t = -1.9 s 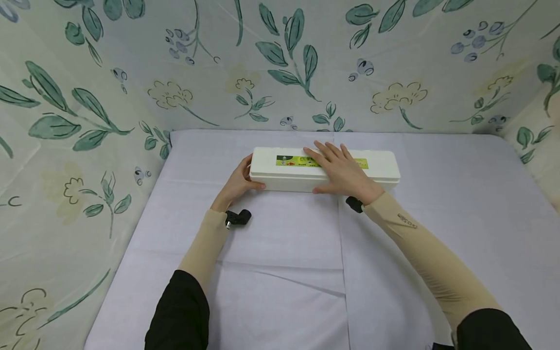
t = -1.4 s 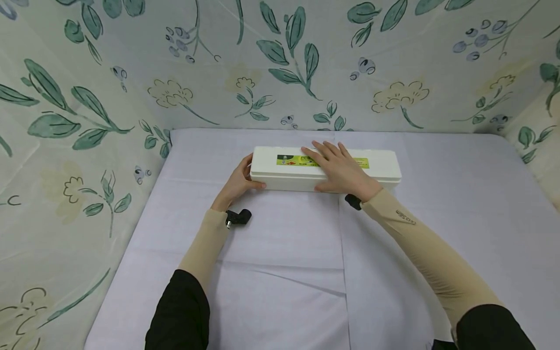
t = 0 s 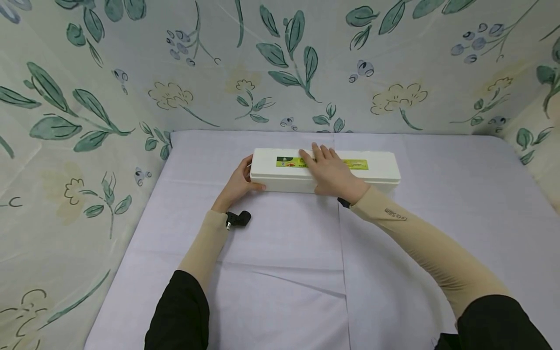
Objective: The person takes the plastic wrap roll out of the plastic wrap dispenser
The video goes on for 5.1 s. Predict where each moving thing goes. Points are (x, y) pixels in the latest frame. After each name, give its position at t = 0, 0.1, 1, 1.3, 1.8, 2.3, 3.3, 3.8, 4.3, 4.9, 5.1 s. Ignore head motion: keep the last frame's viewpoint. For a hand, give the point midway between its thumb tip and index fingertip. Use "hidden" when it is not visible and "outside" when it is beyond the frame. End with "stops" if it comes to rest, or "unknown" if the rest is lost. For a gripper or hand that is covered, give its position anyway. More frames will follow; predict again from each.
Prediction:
white dispenser lid with yellow-green label: (325, 165) (325, 165) (324, 165) (325, 165) (325, 158) (325, 157) (327, 158) (328, 154) (331, 149) (336, 152) (338, 152)
right hand: (313, 169) (314, 168) (313, 166) (313, 166) (312, 160) (314, 159) (315, 163) (316, 159) (319, 155) (326, 158) (328, 158)

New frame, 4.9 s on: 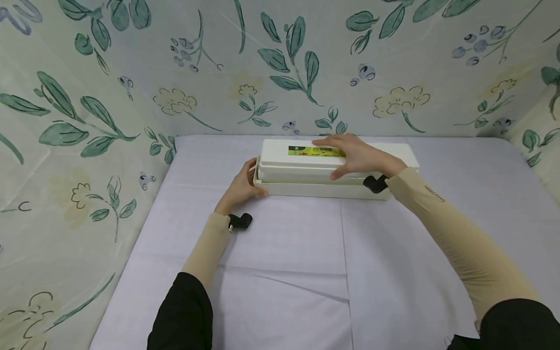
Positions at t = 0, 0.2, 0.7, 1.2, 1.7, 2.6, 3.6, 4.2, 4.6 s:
white dispenser lid with yellow-green label: (337, 155) (340, 155) (349, 155) (360, 157) (371, 159) (392, 161) (414, 165) (428, 168) (435, 170)
right hand: (327, 161) (329, 161) (339, 161) (349, 162) (359, 164) (378, 165) (400, 167) (412, 169) (419, 170)

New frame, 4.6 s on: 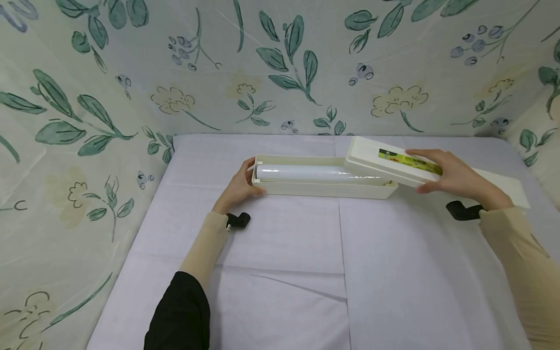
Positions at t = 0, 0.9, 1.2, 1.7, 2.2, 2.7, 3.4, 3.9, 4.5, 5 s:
white dispenser lid with yellow-green label: (433, 169) (452, 174) (460, 177) (471, 181) (481, 186) (489, 189) (500, 196) (501, 202) (498, 207) (492, 208)
right hand: (417, 170) (435, 173) (442, 175) (451, 178) (460, 180) (468, 182) (480, 188) (484, 194) (482, 199) (476, 201)

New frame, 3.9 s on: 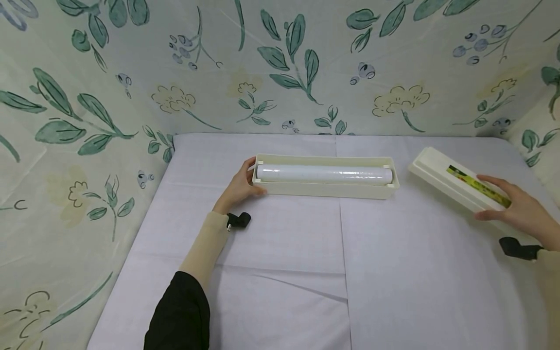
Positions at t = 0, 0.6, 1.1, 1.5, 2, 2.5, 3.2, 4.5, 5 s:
white dispenser lid with yellow-green label: (504, 202) (501, 207) (495, 208) (491, 209) stops
right hand: (486, 194) (484, 199) (478, 201) (475, 202) (475, 198) (473, 171) (428, 155) (365, 164) (350, 167)

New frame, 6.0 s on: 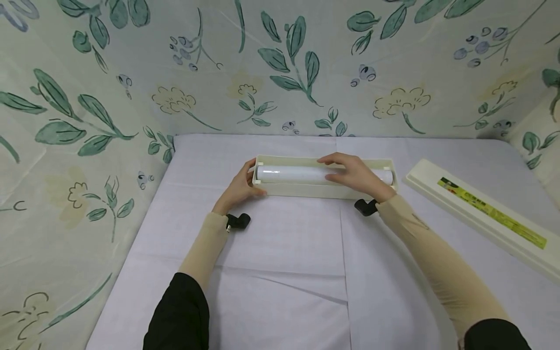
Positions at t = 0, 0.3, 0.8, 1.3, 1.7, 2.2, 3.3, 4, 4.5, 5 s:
plastic wrap roll: (325, 175) (325, 175) (325, 175) (325, 175) (325, 175) (325, 175) (332, 161) (349, 159) (363, 162) (378, 168)
right hand: (327, 169) (322, 170) (318, 174) (317, 174) (316, 175) (315, 174) (323, 160) (338, 156) (351, 160) (365, 165)

